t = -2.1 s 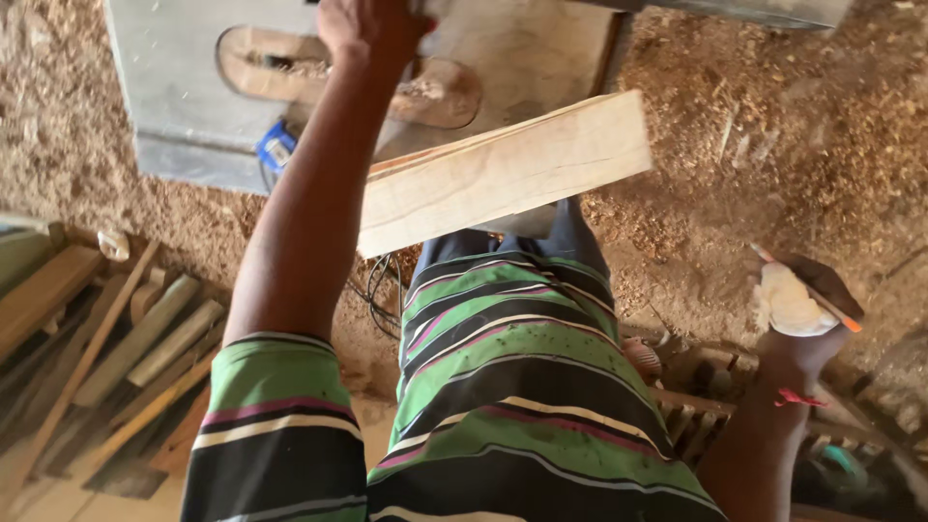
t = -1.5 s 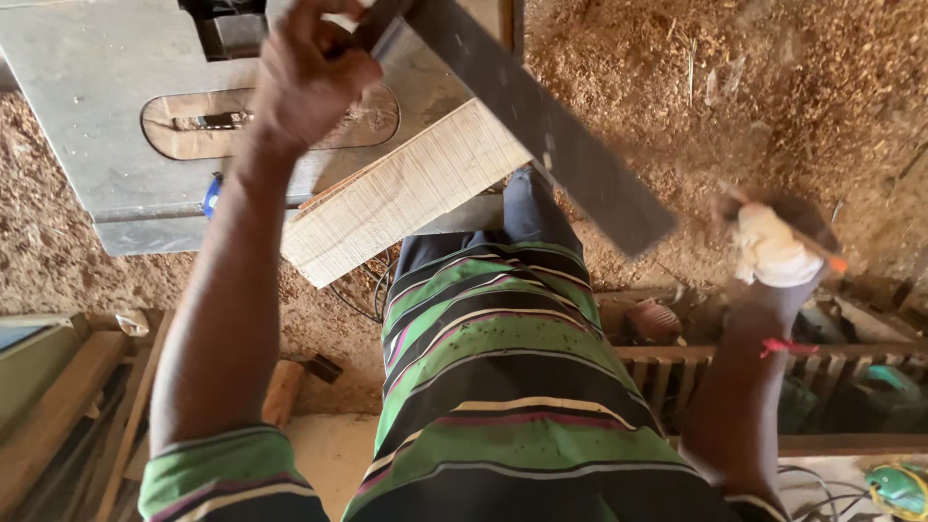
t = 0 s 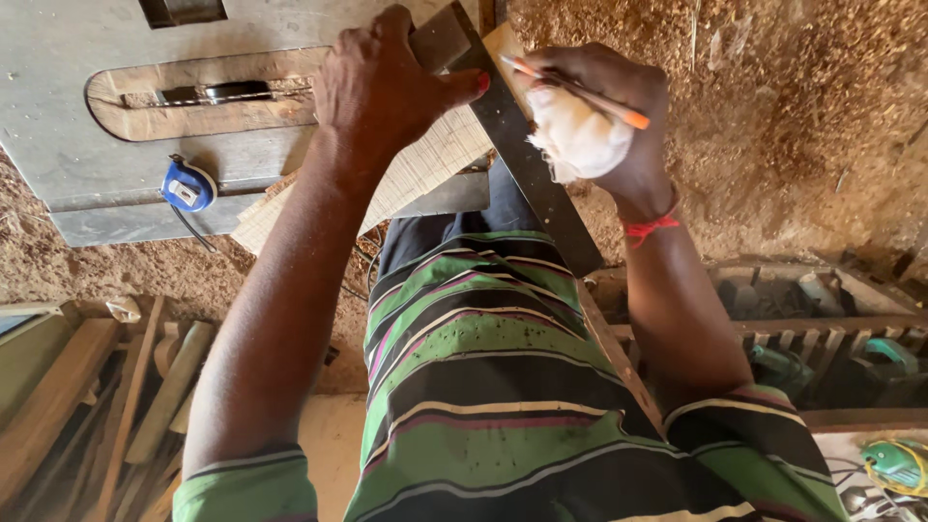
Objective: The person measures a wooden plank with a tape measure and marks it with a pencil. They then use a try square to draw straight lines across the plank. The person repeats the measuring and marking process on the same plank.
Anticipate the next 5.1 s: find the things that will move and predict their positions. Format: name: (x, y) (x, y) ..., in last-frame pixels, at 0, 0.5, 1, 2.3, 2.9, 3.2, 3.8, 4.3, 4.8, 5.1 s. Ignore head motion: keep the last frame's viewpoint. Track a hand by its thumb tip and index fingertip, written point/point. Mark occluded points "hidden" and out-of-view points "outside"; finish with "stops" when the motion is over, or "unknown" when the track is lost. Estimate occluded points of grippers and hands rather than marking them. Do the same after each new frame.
metal try square: (510, 128) (520, 129) (525, 107) (516, 111) outside (489, 14) (482, 116) (487, 122) (502, 122) (493, 129)
pencil with orange end: (577, 93) (573, 84) outside (621, 111) (812, 135) (622, 169) (657, 148) (666, 150) (743, 129) (607, 87)
left hand: (478, 87)/(409, 41) (489, 81)/(419, 44) (507, 63)/(435, 20) (497, 73)/(420, 36) (378, 8)/outside (577, 198)/(392, 42) (466, 178)/(425, 123) (462, 173)/(431, 128) (481, 168)/(440, 128) (481, 168)/(444, 130)
right hand: (539, 96)/(543, 64) (523, 98)/(528, 59) (532, 19)/outside (547, 119)/(556, 89) (726, 113)/(758, 36) (564, 129)/(570, 44) (605, 114)/(609, 101) (609, 115)/(613, 102) (695, 106)/(685, 75) (573, 97)/(551, 76)

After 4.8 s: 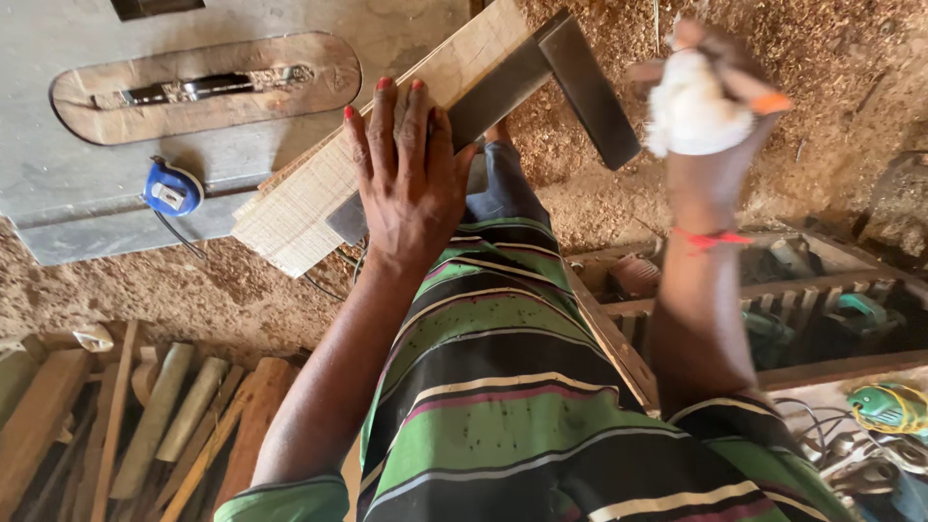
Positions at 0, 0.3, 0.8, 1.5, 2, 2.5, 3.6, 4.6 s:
metal try square: (493, 96) (485, 103) (475, 110) (460, 120) (532, 60) (481, 105) (459, 55) (462, 62)
pencil with orange end: (725, 81) (598, 48) (560, 28) (516, 108) (498, 120) (646, 118) (632, 82) (639, 91)
left hand: (475, 144)/(434, 106) (475, 144)/(437, 107) (473, 147)/(438, 109) (461, 142)/(433, 107) (455, 144)/(430, 110) (464, 151)/(426, 114) (441, 98)/(413, 56) (428, 88)/(420, 67)
right hand: (680, 63)/(668, 35) (567, 60)/(542, 43) (514, 42)/(512, 51) (481, 93)/(489, 76) (458, 110)/(469, 78) (591, 102)/(597, 81) (575, 60)/(583, 40) (583, 67)/(588, 49)

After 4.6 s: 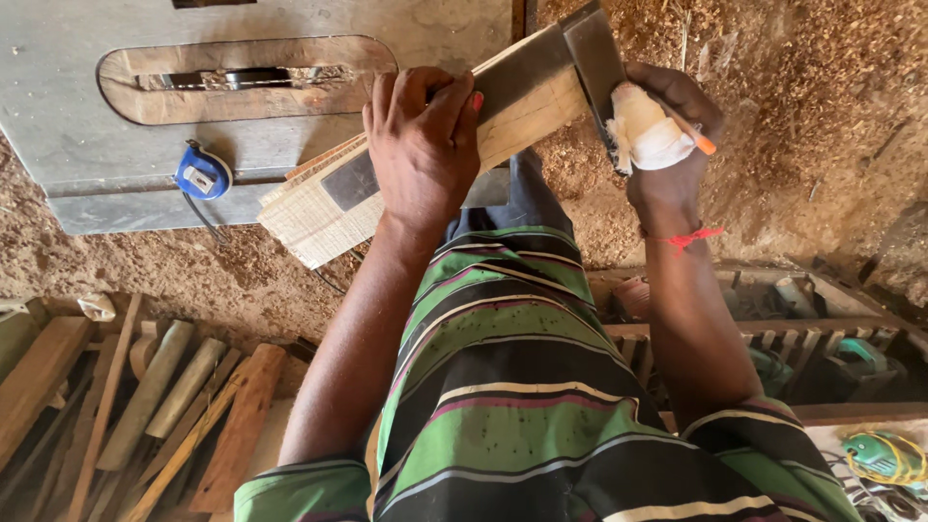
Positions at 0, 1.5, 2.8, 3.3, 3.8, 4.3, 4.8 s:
metal try square: (508, 77) (508, 76) (549, 129) (539, 92) (536, 76) (531, 71) (532, 67)
pencil with orange end: (677, 119) (614, 101) (696, 174) (684, 191) (693, 180) (643, 56) (632, 55)
left hand: (474, 99)/(469, 79) (472, 84)/(469, 81) (539, 98)/outside (580, 110)/outside (577, 106)/outside (573, 112)/outside (580, 107)/outside
right hand: (624, 90)/(630, 74) (631, 80)/(573, 83) (660, 161)/(653, 153) (637, 167)/(620, 159) (650, 160)/(643, 149) (600, 69)/(592, 44) (567, 79)/(570, 46)

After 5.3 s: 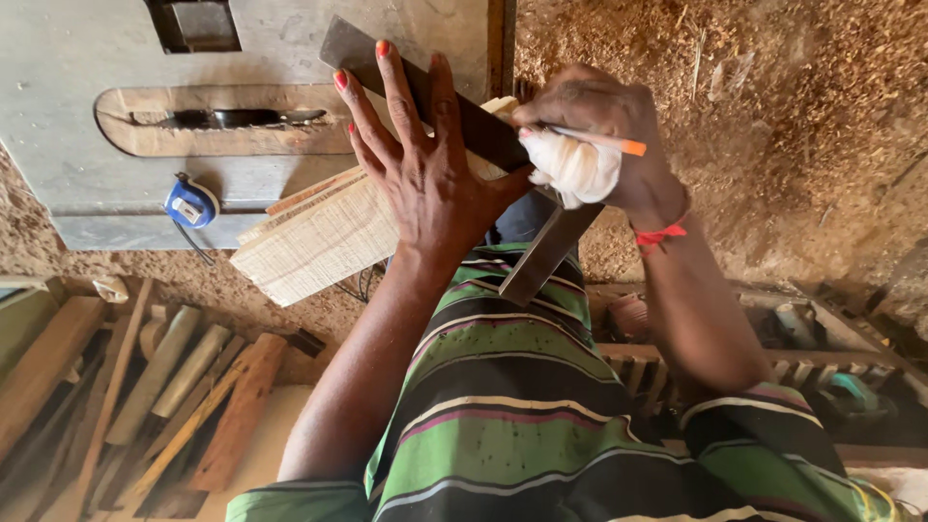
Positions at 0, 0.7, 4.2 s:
metal try square: (487, 136) (497, 141) (499, 177)
pencil with orange end: (587, 138) (695, 192) (583, 156)
left hand: (541, 170)/(437, 55) (544, 171)/(435, 62) (505, 112)/(446, 50)
right hand: (522, 168)/(529, 125) (626, 186)/(623, 142) (513, 195)/(534, 175)

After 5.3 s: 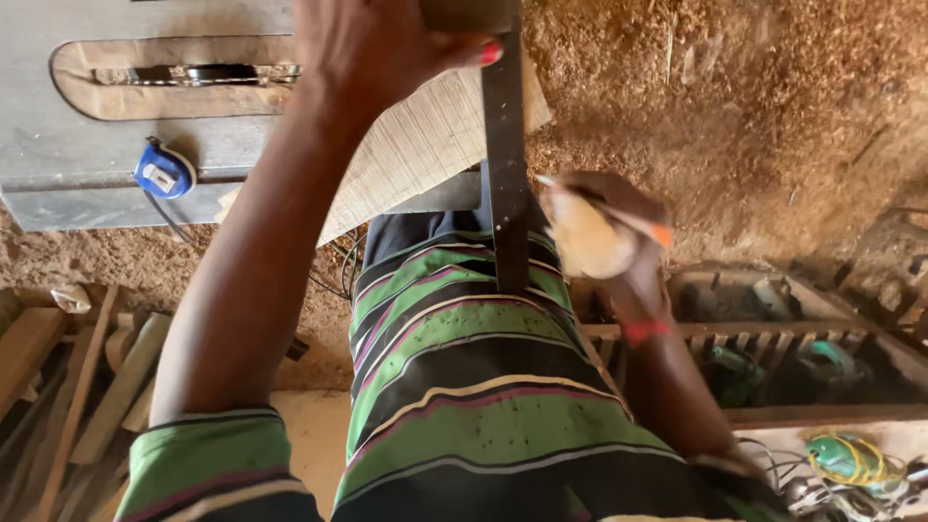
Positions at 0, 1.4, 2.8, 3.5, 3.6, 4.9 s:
pencil with orange end: (609, 209) outside (828, 516) (693, 489) (704, 485) hidden
blue tape measure: (164, 171) (297, 346) hidden outside outside outside
right hand: (554, 204)/(558, 188) outside (846, 495)/(827, 517) (707, 475)/(686, 483) (718, 474)/(693, 478) (809, 466)/(777, 462)

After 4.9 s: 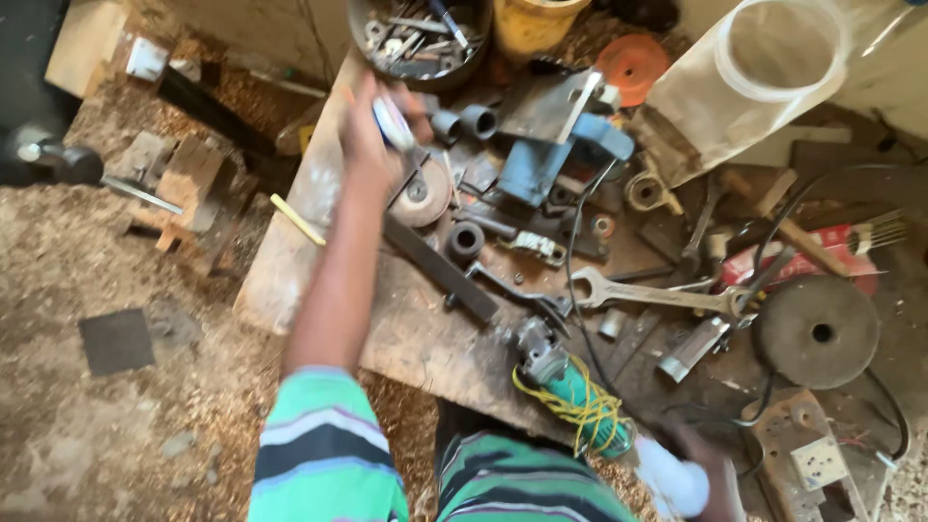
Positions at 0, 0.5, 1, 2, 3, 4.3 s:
wooden socket board with cable: (809, 461) (809, 461) (809, 461) (741, 438) outside (308, 286)
left hand: (361, 72)/(389, 86) outside outside (755, 473)/(682, 459) outside (289, 320)/(257, 299)
right hand: (636, 434)/(646, 409) outside/(677, 509) outside outside outside outside/(570, 478)

